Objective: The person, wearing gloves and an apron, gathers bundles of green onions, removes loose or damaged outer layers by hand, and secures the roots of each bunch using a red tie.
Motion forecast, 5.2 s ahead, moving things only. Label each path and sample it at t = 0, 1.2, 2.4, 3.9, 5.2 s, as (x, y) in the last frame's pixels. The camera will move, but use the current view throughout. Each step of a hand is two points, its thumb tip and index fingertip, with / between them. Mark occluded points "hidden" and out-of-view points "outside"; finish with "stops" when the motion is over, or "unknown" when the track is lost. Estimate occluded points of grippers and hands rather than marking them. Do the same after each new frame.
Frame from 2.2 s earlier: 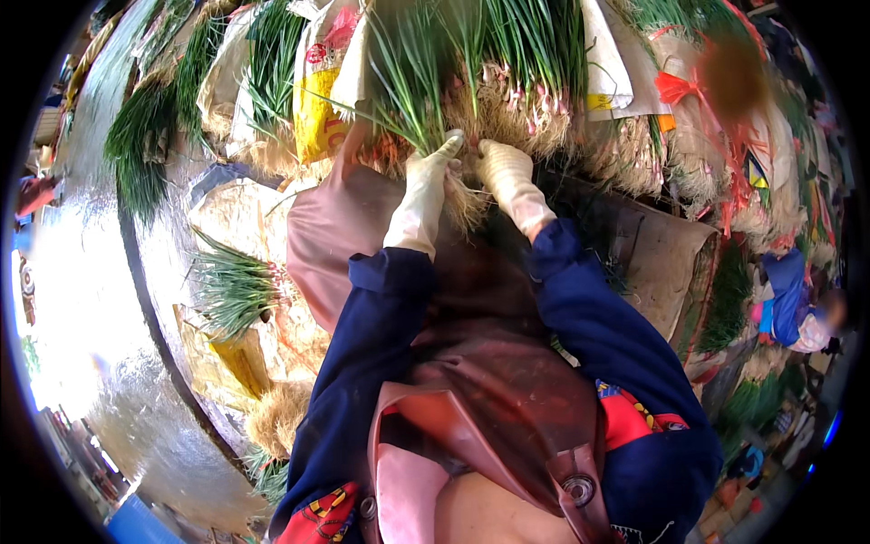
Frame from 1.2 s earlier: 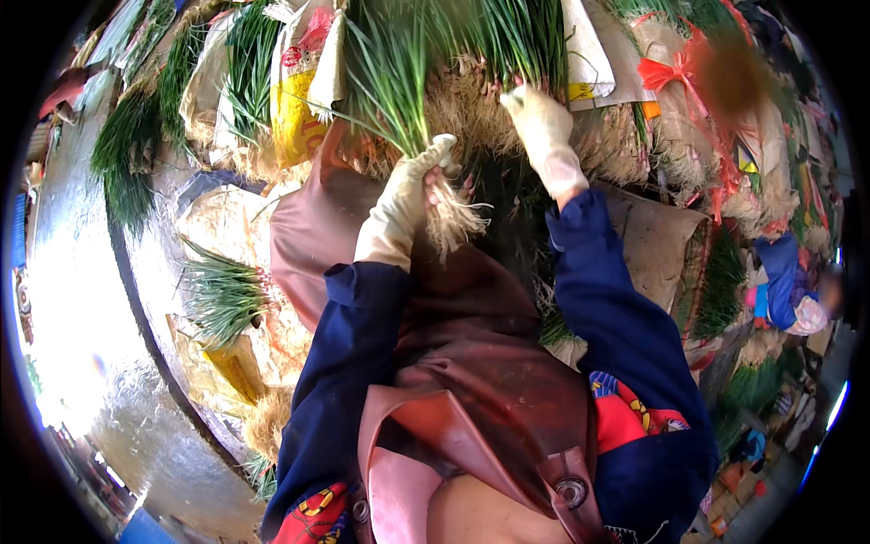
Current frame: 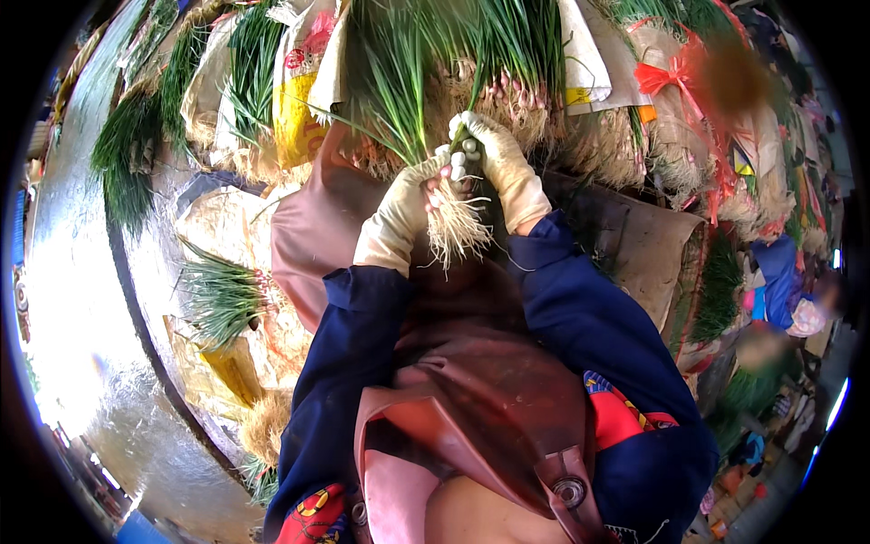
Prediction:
bunch of green onions: (417, 147) (407, 139) (424, 132) (417, 127) (436, 132)
left hand: (440, 158)/(454, 157) (438, 141)/(446, 150) (454, 138)/(461, 145) (438, 132)/(451, 124) (465, 156)/(468, 156)
right hand: (471, 118)/(460, 126) (496, 97)/(502, 105) (468, 155)/(472, 150) (522, 97)/(535, 108) (454, 113)/(464, 110)

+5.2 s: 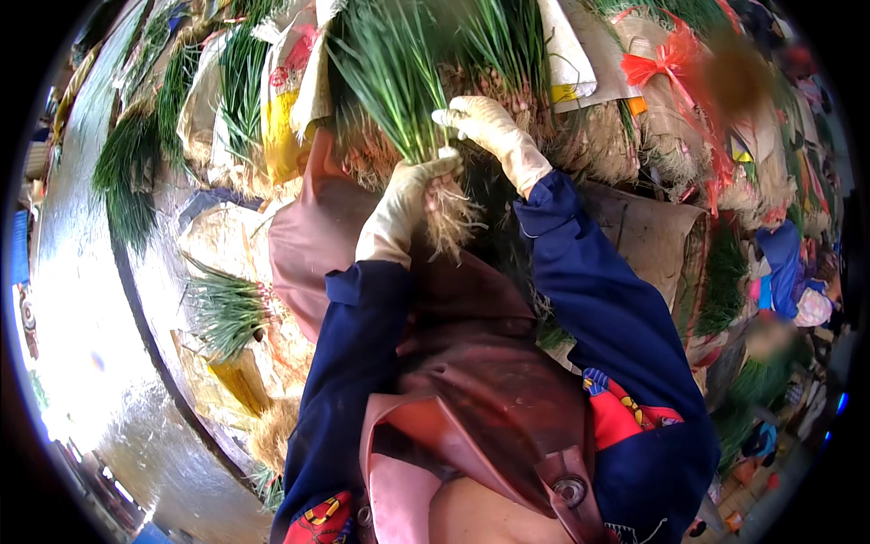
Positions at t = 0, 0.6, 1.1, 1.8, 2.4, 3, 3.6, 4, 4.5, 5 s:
bunch of green onions: (421, 140) (401, 137) (419, 147) (383, 148) (419, 143) (405, 147) (416, 145) (405, 144) (411, 142) (415, 148)
left hand: (451, 162)/(455, 162) (427, 151)/(439, 143) (450, 164)/(452, 162) (407, 166)/(416, 150) (447, 156)/(460, 149) (430, 157)/(444, 147) (443, 156)/(453, 149) (430, 148)/(439, 133) (434, 158)/(443, 150) (435, 159)/(444, 156)
right hand: (438, 119)/(449, 115) (513, 84)/(519, 90) (440, 125)/(442, 129) (504, 103)/(519, 107) (466, 150)/(474, 148) (468, 164)/(472, 168) (460, 154)/(462, 149) (472, 133)/(468, 161) (459, 170)/(463, 158) (446, 122)/(450, 128)

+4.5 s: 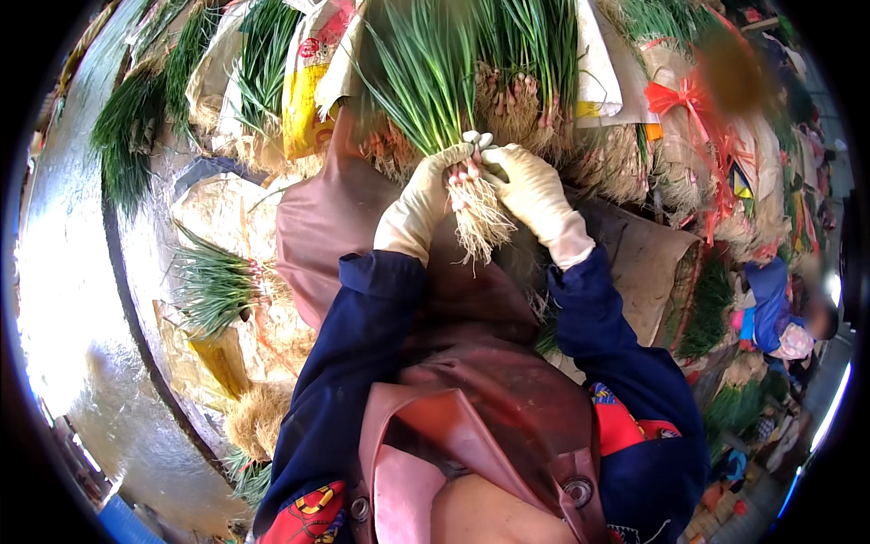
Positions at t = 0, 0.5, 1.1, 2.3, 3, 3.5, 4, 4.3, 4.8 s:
bunch of green onions: (443, 133) (445, 139) (440, 139) (445, 134) (410, 127) (431, 131) (441, 137) (435, 139) (431, 132)
left hand: (463, 152)/(472, 146) (466, 154)/(474, 152) (459, 152)/(473, 136) (469, 146)/(481, 129) (431, 136)/(454, 112) (449, 140)/(471, 122) (458, 144)/(482, 134) (452, 151)/(473, 142) (441, 145)/(466, 139)
right hand: (488, 168)/(493, 157) (479, 119)/(480, 126) (543, 124)/(552, 146) (517, 155)/(515, 139) (520, 91)/(528, 85) (559, 103)/(553, 90) (490, 106)/(473, 119) (504, 139)/(510, 137) (479, 96)/(459, 103)

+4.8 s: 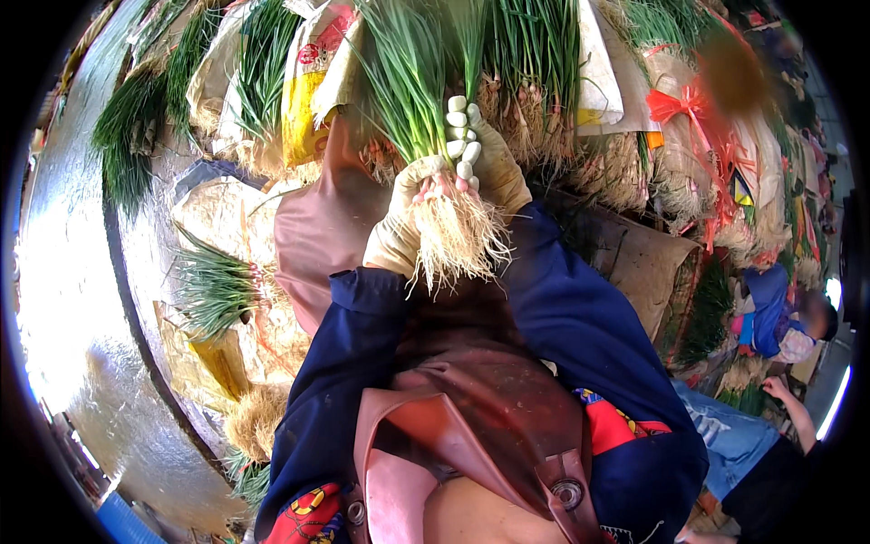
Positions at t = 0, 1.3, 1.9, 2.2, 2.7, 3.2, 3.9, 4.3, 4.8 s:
bunch of green onions: (427, 144) (418, 129) (449, 128) (451, 135) (410, 142) (412, 146) (444, 151) (447, 151) (433, 148)
left hand: (437, 158)/(462, 152) (426, 146)/(454, 120) (472, 146)/(488, 141) (475, 161)/(487, 158) (427, 156)/(445, 120) (438, 151)/(455, 145) (467, 168)/(475, 168) (472, 166)/(482, 163) (452, 160)/(469, 148)
right hand: (475, 106)/(455, 114) (494, 96)/(509, 104) (508, 100)/(487, 105) (482, 122)/(494, 131) (542, 175)/(556, 181) (478, 133)/(481, 141) (529, 165)/(544, 162) (481, 132)/(484, 138) (583, 203)/(595, 199)

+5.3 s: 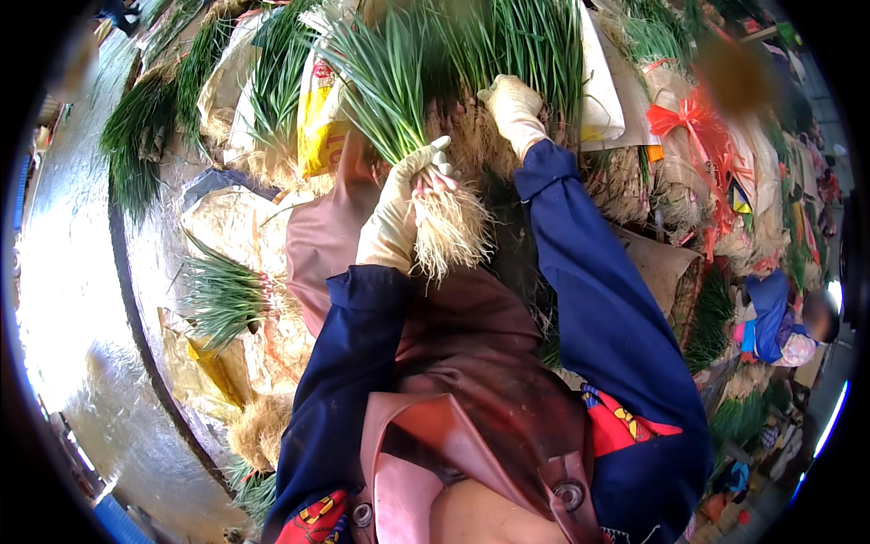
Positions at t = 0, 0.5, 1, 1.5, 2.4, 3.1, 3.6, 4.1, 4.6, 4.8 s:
bunch of green onions: (409, 144) (417, 161) (413, 163) (394, 152) (419, 149) (407, 146) (411, 148) (413, 153) (415, 155) (425, 154)
left hand: (428, 150)/(444, 143) (441, 172)/(457, 170) (436, 183)/(447, 175) (407, 159)/(429, 152) (440, 160)/(457, 146) (415, 163)/(429, 136) (425, 157)/(443, 137) (431, 158)/(456, 148) (430, 168)/(455, 155) (434, 167)/(459, 156)
right hand: (478, 94)/(496, 94) (456, 134)/(443, 141) (441, 149)/(437, 156) (540, 191)/(555, 196) (460, 124)/(457, 140) (464, 112)/(484, 113) (469, 115)/(482, 112) (454, 123)/(460, 136) (468, 124)/(470, 137) (444, 128)/(442, 135)

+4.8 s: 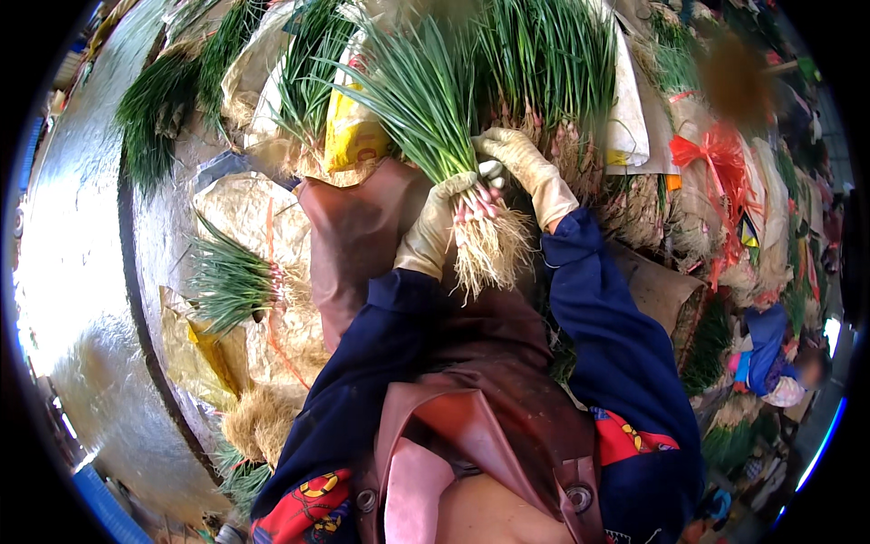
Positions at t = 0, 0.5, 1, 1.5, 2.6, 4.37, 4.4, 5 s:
bunch of green onions: (453, 163) (446, 162) (424, 161) (447, 161) (431, 164) (441, 164) (446, 163) (393, 132)
left hand: (462, 177)/(486, 168) (462, 173)/(485, 168) (437, 173)/(459, 148) (459, 171)/(480, 159) (446, 174)/(467, 159) (458, 174)/(477, 166) (459, 175)/(478, 166) (392, 149)/(416, 126)
right hand: (473, 139)/(470, 145) (489, 133)/(481, 140) (491, 125)/(503, 124) (499, 160)/(500, 170) (485, 92)/(505, 83) (464, 132)/(471, 137) (464, 130)/(471, 136) (527, 150)/(540, 154)

